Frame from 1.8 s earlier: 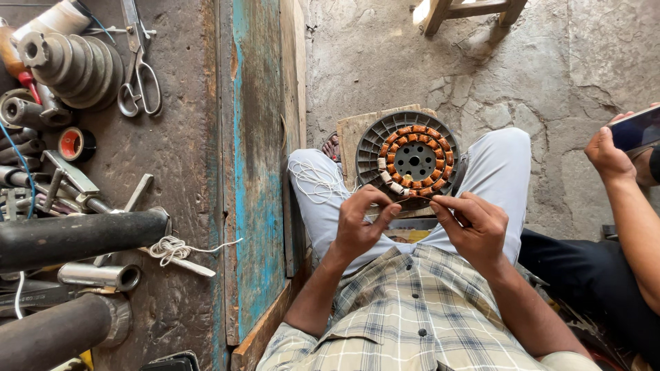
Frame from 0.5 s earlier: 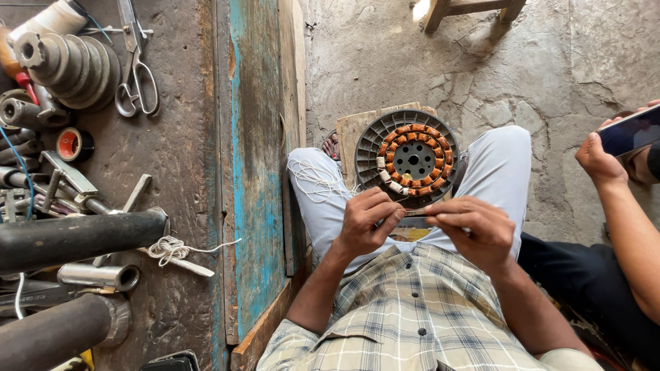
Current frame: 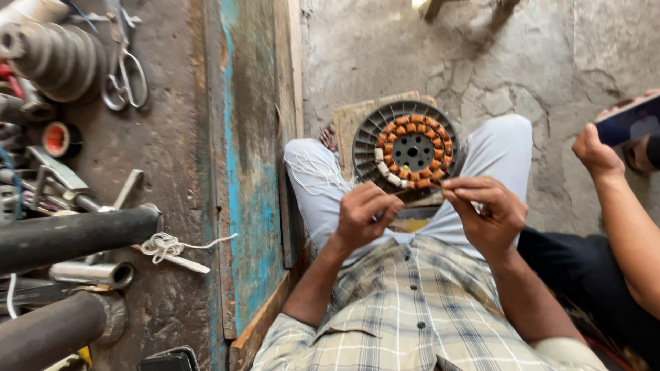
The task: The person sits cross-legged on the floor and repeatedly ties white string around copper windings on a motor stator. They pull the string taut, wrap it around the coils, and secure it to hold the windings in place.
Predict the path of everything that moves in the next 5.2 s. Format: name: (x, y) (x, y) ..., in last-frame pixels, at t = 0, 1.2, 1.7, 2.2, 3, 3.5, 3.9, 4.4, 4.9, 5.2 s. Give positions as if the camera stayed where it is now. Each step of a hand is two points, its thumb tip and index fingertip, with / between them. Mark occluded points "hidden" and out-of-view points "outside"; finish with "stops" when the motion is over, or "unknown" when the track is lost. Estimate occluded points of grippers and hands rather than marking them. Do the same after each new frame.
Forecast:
long white lacing string: (322, 174) (318, 173) (319, 173) (319, 173) (396, 210) (372, 202) (398, 195) stops
left hand: (404, 203)/(398, 204) (393, 199)/(388, 199) (403, 205)/(396, 192) (397, 200)/(398, 193) (412, 236)/(415, 223) (384, 219)/(401, 217) (392, 217)/(404, 220) (404, 222)/(410, 223) (398, 218)/(405, 220) (398, 220)/(405, 222)
right hand: (444, 192)/(458, 192) (439, 190)/(453, 194) (440, 174)/(446, 171) (424, 167)/(425, 161) (384, 278)/(377, 264) (466, 218)/(459, 212) (467, 183)/(482, 163) (489, 161)/(516, 133) (533, 130)/(542, 119) (460, 195)/(456, 180)

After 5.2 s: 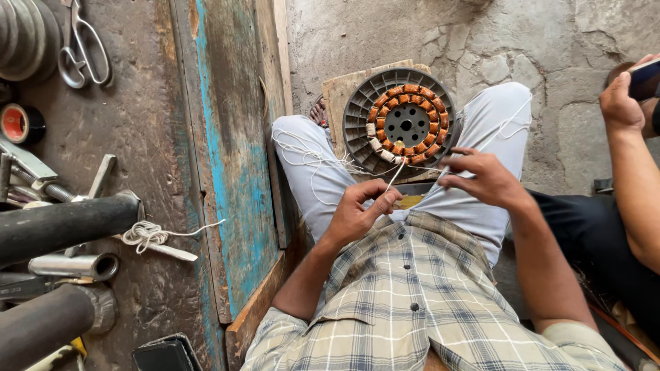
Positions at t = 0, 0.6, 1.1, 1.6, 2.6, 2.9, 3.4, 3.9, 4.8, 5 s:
long white lacing string: (396, 173) (400, 170) (400, 173) (399, 177) (395, 175) (399, 173) (400, 172) (432, 160) (470, 143) (426, 175)
right hand: (455, 168)/(451, 152) (495, 145)/(491, 151) (498, 148)/(493, 154) (510, 148)/(504, 156) (464, 181)/(466, 182) (482, 152)/(499, 121) (477, 152)/(488, 128) (481, 144)/(498, 123) (546, 106)/(570, 90) (451, 185)/(453, 171)

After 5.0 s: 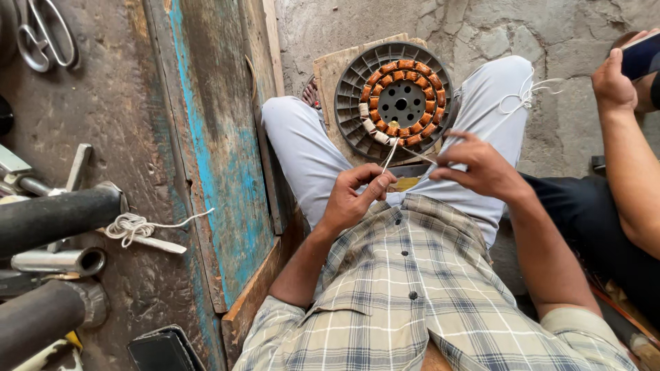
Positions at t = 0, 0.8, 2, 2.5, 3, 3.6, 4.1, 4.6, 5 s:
long white lacing string: (423, 157) (493, 118) (431, 93) (430, 93) (431, 95) (435, 111) (471, 133) (408, 176) (406, 161)
left hand: (386, 180)/(393, 181) (382, 154)/(395, 149) (401, 154)/(389, 134) (400, 150)/(387, 136) (403, 152)/(400, 140) (405, 157)/(403, 143) (402, 154)/(401, 141) (402, 154)/(402, 143) (404, 156)/(404, 147)
right hand: (448, 165)/(450, 152) (402, 163)/(396, 153) (406, 135)/(408, 131) (403, 134)/(408, 131) (404, 132)/(410, 128) (448, 157)/(457, 125) (499, 132)/(536, 90) (399, 205)/(403, 191) (412, 204)/(412, 205)

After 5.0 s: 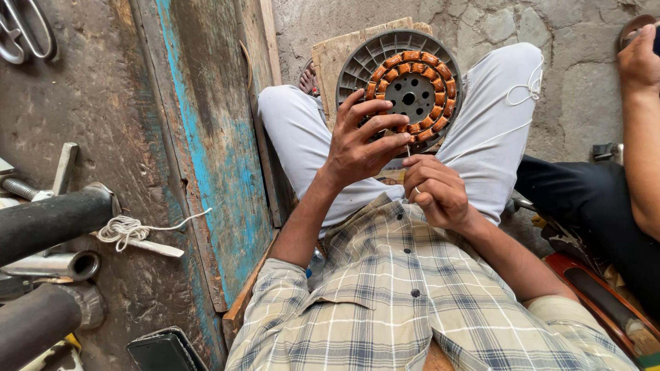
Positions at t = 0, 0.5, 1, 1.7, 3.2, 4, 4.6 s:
long white lacing string: (409, 155) (406, 153) (482, 142) (402, 154) (397, 142) (393, 134) (391, 124)
left hand: (406, 149)/(407, 139) (402, 148)/(402, 134) (400, 145)/(398, 137) (398, 148)/(401, 142) (296, 147)/(302, 146) (350, 162)/(329, 130) (358, 163)/(341, 141)
right hand: (415, 200)/(415, 200) (427, 183)/(415, 194) (418, 183)/(410, 196) (428, 183)/(419, 201) (489, 144)/(496, 142) (430, 170)/(436, 162) (427, 168)/(430, 159)

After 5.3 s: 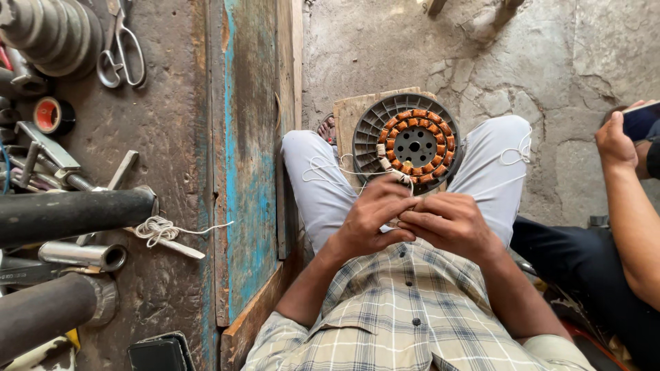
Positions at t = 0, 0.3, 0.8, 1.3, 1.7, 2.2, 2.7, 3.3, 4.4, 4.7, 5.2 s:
long white lacing string: (371, 175) (390, 171) (390, 192) (367, 168) (411, 185) (383, 174) (382, 173) (379, 175) (332, 174) stops
left hand: (408, 231)/(406, 198) (313, 169)/(316, 165) (356, 191)/(360, 194) (388, 218)/(385, 212) (399, 221)/(393, 184) (343, 180)/(324, 156) (301, 168)/(302, 163) (300, 168)/(303, 167) (422, 241)/(423, 206) (371, 205)/(376, 200) (420, 265)/(415, 253)
right hand: (409, 224)/(413, 212) (466, 180)/(474, 175) (440, 197)/(446, 190) (429, 213)/(434, 205) (424, 216)/(428, 206) (446, 198)/(451, 192) (476, 183)/(484, 178) (459, 190)/(467, 184) (421, 226)/(427, 216) (451, 207)/(453, 198) (498, 166)/(495, 160)

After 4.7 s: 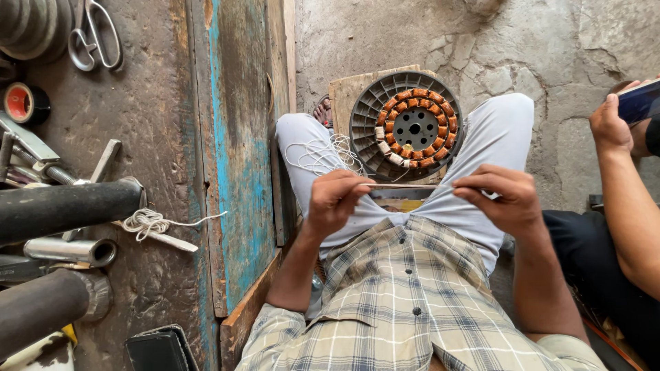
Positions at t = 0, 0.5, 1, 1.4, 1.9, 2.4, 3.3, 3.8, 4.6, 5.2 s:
long white lacing string: (330, 158) (331, 160) (325, 157) (324, 156) (324, 156) (323, 156) (323, 156) (323, 156) (403, 202) (398, 168)
left hand: (370, 190)/(374, 185) (420, 249)/(415, 237) (406, 198)/(405, 182) (403, 186)/(399, 178) (397, 184)/(400, 177) (398, 181)/(394, 173) (404, 181)/(401, 170) (409, 188)/(409, 179) (416, 269)/(422, 262) (388, 192)/(398, 192)
right hand: (452, 191)/(454, 181) (501, 147)/(497, 141) (418, 199)/(412, 187) (421, 183)/(424, 174) (446, 190)/(453, 182) (448, 170)/(456, 167) (439, 151)/(442, 145) (427, 160)/(433, 153) (436, 275)/(409, 225) (445, 193)/(455, 153)

